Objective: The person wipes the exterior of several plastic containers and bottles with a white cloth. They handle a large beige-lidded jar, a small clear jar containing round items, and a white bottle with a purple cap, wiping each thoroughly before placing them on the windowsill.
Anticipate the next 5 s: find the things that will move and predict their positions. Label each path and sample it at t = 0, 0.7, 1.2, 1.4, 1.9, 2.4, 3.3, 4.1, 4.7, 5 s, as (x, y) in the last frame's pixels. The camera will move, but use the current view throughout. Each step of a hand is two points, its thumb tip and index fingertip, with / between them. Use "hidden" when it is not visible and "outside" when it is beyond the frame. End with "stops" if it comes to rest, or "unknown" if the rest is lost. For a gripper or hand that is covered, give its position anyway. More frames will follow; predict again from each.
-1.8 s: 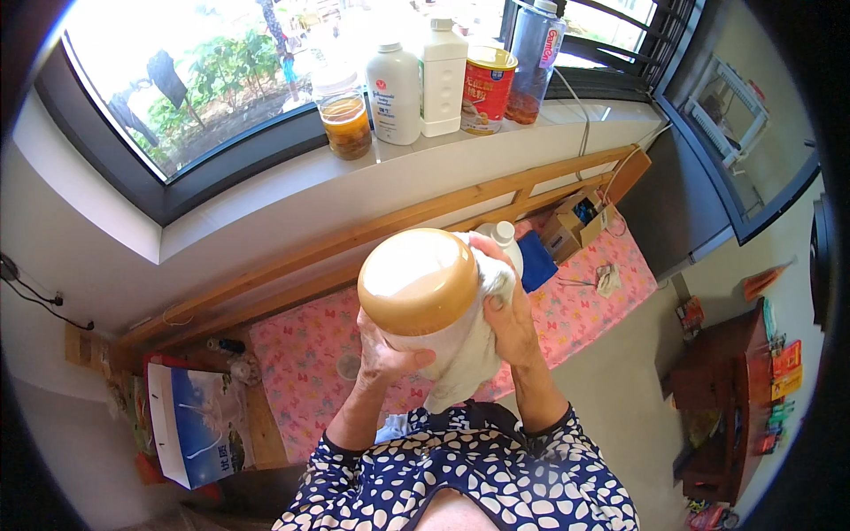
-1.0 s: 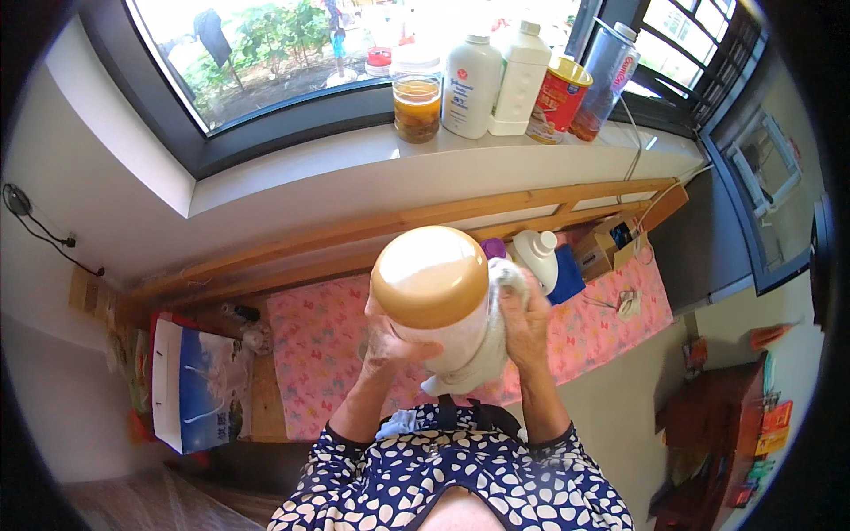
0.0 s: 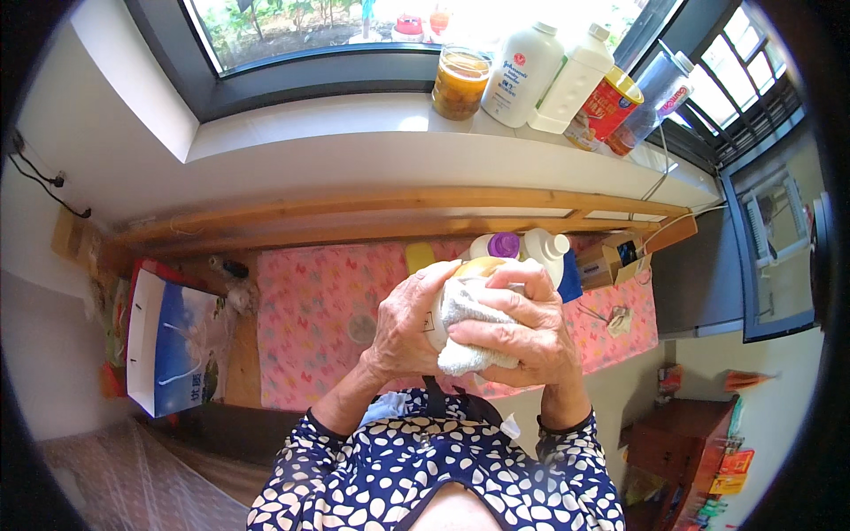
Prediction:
large beige-lidded jar: (456, 305) (452, 325) (455, 304) (445, 278) (369, 96) (387, 70) (396, 78) stops
small clear jar of round items: (363, 328) (363, 328) (363, 328) (363, 328) (363, 328) (363, 328) (363, 328) (366, 312) (375, 282) (401, 294)
white cloth: (475, 325) (485, 290) (514, 275) (507, 263) (447, 301) (461, 309) (496, 349) (462, 369) (452, 299) (450, 310)
left hand: (477, 344)/(455, 265) (474, 353)/(454, 276) (470, 354)/(430, 261) (463, 340)/(403, 235) (403, 130)/(323, 92) (418, 93)/(351, 61) (336, 284)/(311, 265) (387, 329)/(368, 306) (396, 301)/(389, 258) (421, 316)/(406, 267)
right hand: (468, 362)/(460, 333) (480, 330)/(471, 283) (532, 254)/(499, 235) (517, 254)/(490, 232) (467, 271)/(448, 263) (486, 289)/(468, 277) (527, 315)/(511, 311) (485, 331)/(474, 332) (466, 287)/(464, 263) (438, 327)/(452, 291)

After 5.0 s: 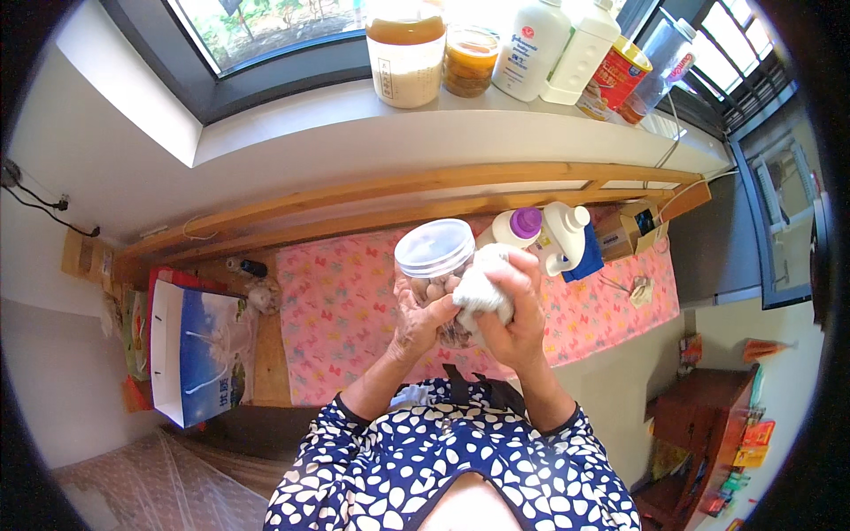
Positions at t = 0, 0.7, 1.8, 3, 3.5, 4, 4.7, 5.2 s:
small clear jar of round items: (438, 275) (461, 268) (457, 288) (474, 314) (466, 316) (474, 322) (475, 316) (459, 301)
white cloth: (486, 288) (481, 296) (495, 336) (522, 291) (501, 298) (505, 290) (498, 279) (508, 294)
left hand: (454, 297)/(433, 249) (417, 272)/(455, 246) (418, 278)/(460, 259) (500, 343)/(470, 274) (503, 339)/(480, 275) (497, 329)/(478, 276) (491, 324)/(465, 278) (493, 341)/(459, 258)
right hand: (474, 306)/(487, 268) (471, 328)/(470, 302) (492, 357)/(479, 345) (512, 301)/(498, 274) (499, 345)/(484, 323) (505, 330)/(488, 294) (485, 271)/(481, 254) (506, 318)/(500, 277)

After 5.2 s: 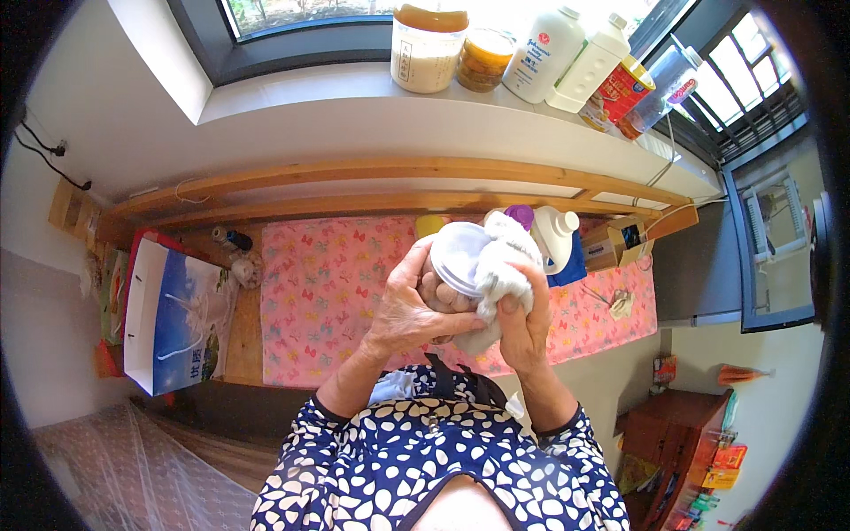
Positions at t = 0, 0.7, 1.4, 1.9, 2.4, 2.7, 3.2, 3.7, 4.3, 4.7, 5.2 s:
small clear jar of round items: (454, 275) (444, 273) (426, 265) (434, 277) (436, 280) (439, 268) (420, 259) (423, 259) (401, 255) (396, 244) (413, 256)
white cloth: (503, 272) (486, 258) (472, 285) (496, 258) (490, 283) (495, 255) (456, 268) (461, 292) (452, 288) (448, 255) (468, 281)
left hand: (484, 319)/(456, 236) (438, 271)/(429, 226) (428, 277)/(408, 222) (425, 282)/(445, 244) (402, 272)/(450, 253) (418, 254)/(434, 223) (379, 252)/(426, 226) (386, 253)/(404, 228) (331, 254)/(418, 238) (341, 240)/(410, 229) (436, 303)/(423, 249)
right hand: (500, 295)/(496, 256) (459, 293)/(496, 227) (470, 239)/(470, 210) (494, 264)/(524, 217) (476, 308)/(491, 263) (490, 260)/(497, 219) (450, 286)/(446, 249) (467, 230)/(465, 199) (457, 250)/(459, 209) (452, 254)/(466, 214) (463, 234)/(461, 198)

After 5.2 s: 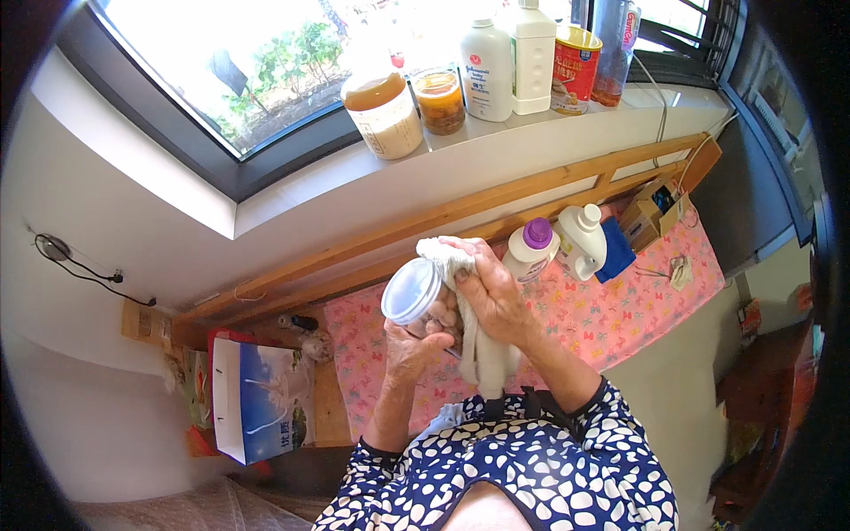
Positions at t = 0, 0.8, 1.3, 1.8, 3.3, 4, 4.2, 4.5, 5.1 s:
small clear jar of round items: (425, 304) (405, 298) (418, 305) (428, 281) (439, 337) (411, 288) (397, 285) (392, 284) (384, 287)
white cloth: (473, 313) (441, 296) (478, 331) (480, 304) (497, 336) (454, 362) (467, 359) (465, 310) (472, 330)
left hand: (452, 339)/(435, 296) (421, 322)/(420, 277) (440, 346)/(426, 285) (454, 308)/(419, 264) (478, 357)/(432, 294) (421, 308)/(405, 274) (388, 307)/(383, 272) (382, 302)/(378, 278) (369, 298)/(358, 282)
right hand: (456, 275)/(445, 244) (450, 312)/(432, 273) (456, 274)/(442, 268) (483, 269)/(484, 241) (442, 275)/(432, 285) (480, 293)/(461, 290) (473, 322)/(463, 302) (468, 287)/(462, 256) (467, 335)/(471, 296)

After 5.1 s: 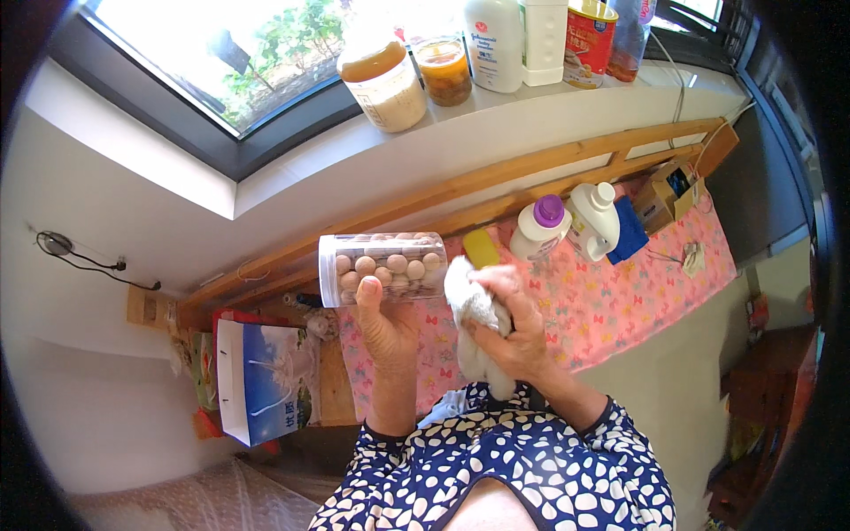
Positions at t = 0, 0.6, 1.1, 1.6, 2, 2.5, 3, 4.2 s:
small clear jar of round items: (382, 268) (380, 276) (391, 277) (410, 279) (428, 289) (421, 286) (436, 303) (434, 299)
white cloth: (475, 316) (460, 308) (458, 348) (442, 312) (480, 304) (448, 283) (498, 318) (501, 301)
left hand: (366, 281)/(355, 264) (354, 289)/(361, 277) (384, 288)/(365, 269) (422, 303)/(393, 269) (443, 311)/(406, 268) (438, 307)/(409, 262) (455, 330)/(407, 259) (451, 344)/(418, 255)
right hand: (470, 321)/(474, 280) (453, 317)/(452, 283) (450, 295)/(442, 273) (454, 330)/(434, 300) (457, 252)/(446, 225) (457, 295)/(441, 260) (475, 281)/(460, 263) (469, 245)/(446, 237)

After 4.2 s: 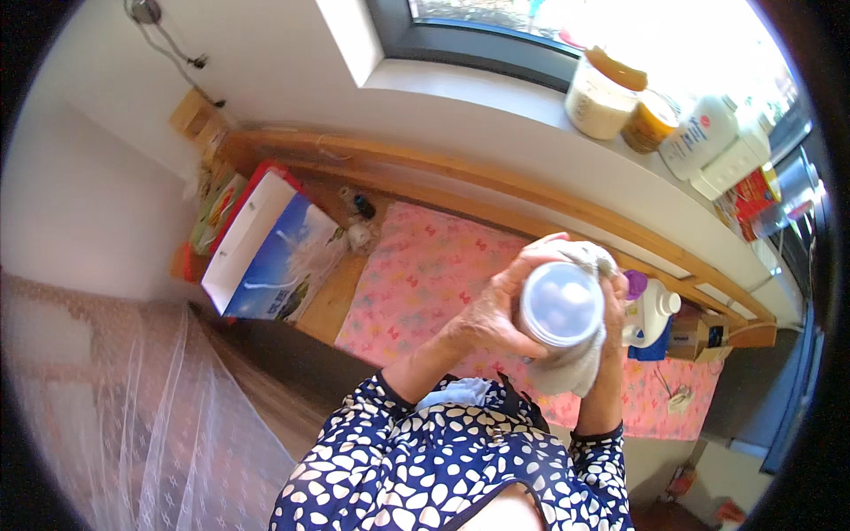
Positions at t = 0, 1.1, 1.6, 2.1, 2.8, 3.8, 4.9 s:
small clear jar of round items: (558, 307) (531, 287) (536, 298) (523, 289) (534, 299) (445, 234) (404, 125)
white cloth: (586, 339) (572, 321) (583, 316) (550, 335) (547, 363) (512, 327) (452, 314)
left hand: (545, 355)/(569, 259) (533, 320)/(525, 227) (534, 336)/(536, 246) (513, 297)/(515, 234) (532, 354)/(545, 247) (468, 247)/(411, 202) (417, 135)/(378, 111)
right hand: (592, 275)/(578, 255) (563, 335)/(589, 302) (579, 316)/(599, 277) (561, 301)/(563, 274) (556, 276)/(542, 261) (522, 297)/(514, 273) (457, 285)/(447, 282)

